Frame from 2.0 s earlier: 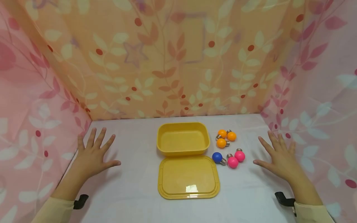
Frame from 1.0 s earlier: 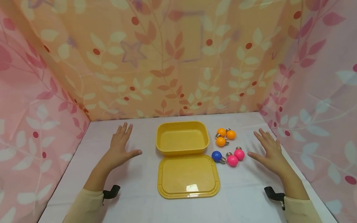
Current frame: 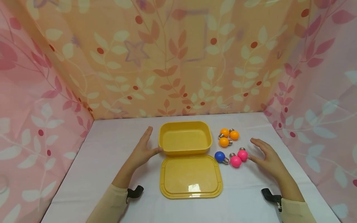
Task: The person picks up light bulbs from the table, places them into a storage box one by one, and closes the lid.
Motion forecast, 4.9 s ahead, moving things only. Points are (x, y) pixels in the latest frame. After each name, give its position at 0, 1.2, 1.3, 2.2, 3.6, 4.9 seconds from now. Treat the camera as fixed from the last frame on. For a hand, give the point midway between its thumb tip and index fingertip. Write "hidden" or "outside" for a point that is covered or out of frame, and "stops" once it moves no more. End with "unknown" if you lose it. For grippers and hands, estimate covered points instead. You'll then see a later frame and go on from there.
pink light bulb: (243, 155) (243, 155) (243, 155) (244, 153) (221, 128) (191, 125)
left hand: (156, 139) (162, 144) stops
right hand: (249, 149) (243, 156) (243, 156) (245, 154) (222, 130) (190, 125)

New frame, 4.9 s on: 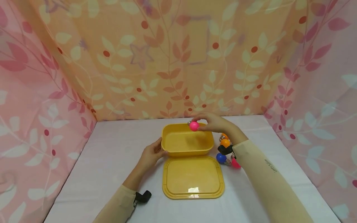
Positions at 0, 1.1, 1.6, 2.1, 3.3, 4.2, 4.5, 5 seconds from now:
pink light bulb: (194, 126) (174, 133) (174, 138) (178, 133) stops
right hand: (193, 126) (173, 133) (172, 133) (182, 126) (223, 139) (238, 154) (236, 157) (236, 161)

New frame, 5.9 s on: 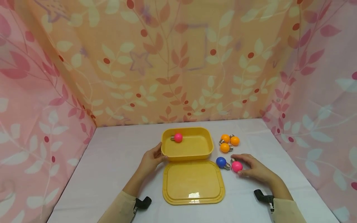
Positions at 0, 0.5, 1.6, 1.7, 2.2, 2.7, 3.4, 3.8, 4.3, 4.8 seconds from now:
pink light bulb: (237, 166) (236, 165) (233, 144) (231, 141) (218, 132) (201, 128) (184, 133) (178, 138) (175, 153) (175, 153)
right hand: (234, 165) (234, 166) (230, 143) (228, 141) (215, 132) (197, 128) (181, 134) (175, 138) (172, 141) (178, 135)

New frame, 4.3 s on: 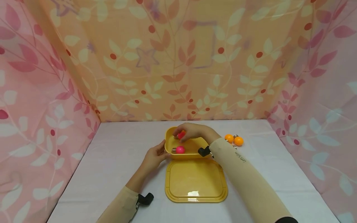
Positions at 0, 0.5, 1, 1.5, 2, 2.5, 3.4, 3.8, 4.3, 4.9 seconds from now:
right hand: (176, 139) (183, 134) (197, 129) (211, 136) (224, 145) (230, 154) (228, 164) (229, 165) (228, 165) (230, 163)

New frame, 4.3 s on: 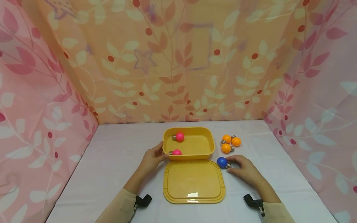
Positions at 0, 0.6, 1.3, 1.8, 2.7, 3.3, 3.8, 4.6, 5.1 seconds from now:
blue light bulb: (223, 163) (223, 162) (221, 148) (213, 136) (193, 129) (181, 134) (175, 140) (190, 152) (190, 152)
right hand: (226, 165) (228, 163) (227, 150) (218, 137) (195, 127) (181, 132) (174, 137) (186, 133) (199, 130)

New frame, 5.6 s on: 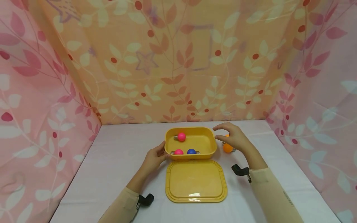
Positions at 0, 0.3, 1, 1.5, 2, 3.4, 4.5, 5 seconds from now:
orange light bulb: (228, 148) (228, 148) (228, 148) (228, 148) (228, 149) (229, 144) (215, 136) (204, 129)
right hand: (214, 134) (220, 137) (230, 142) (232, 146) (232, 149) (234, 147) (218, 137) (206, 129)

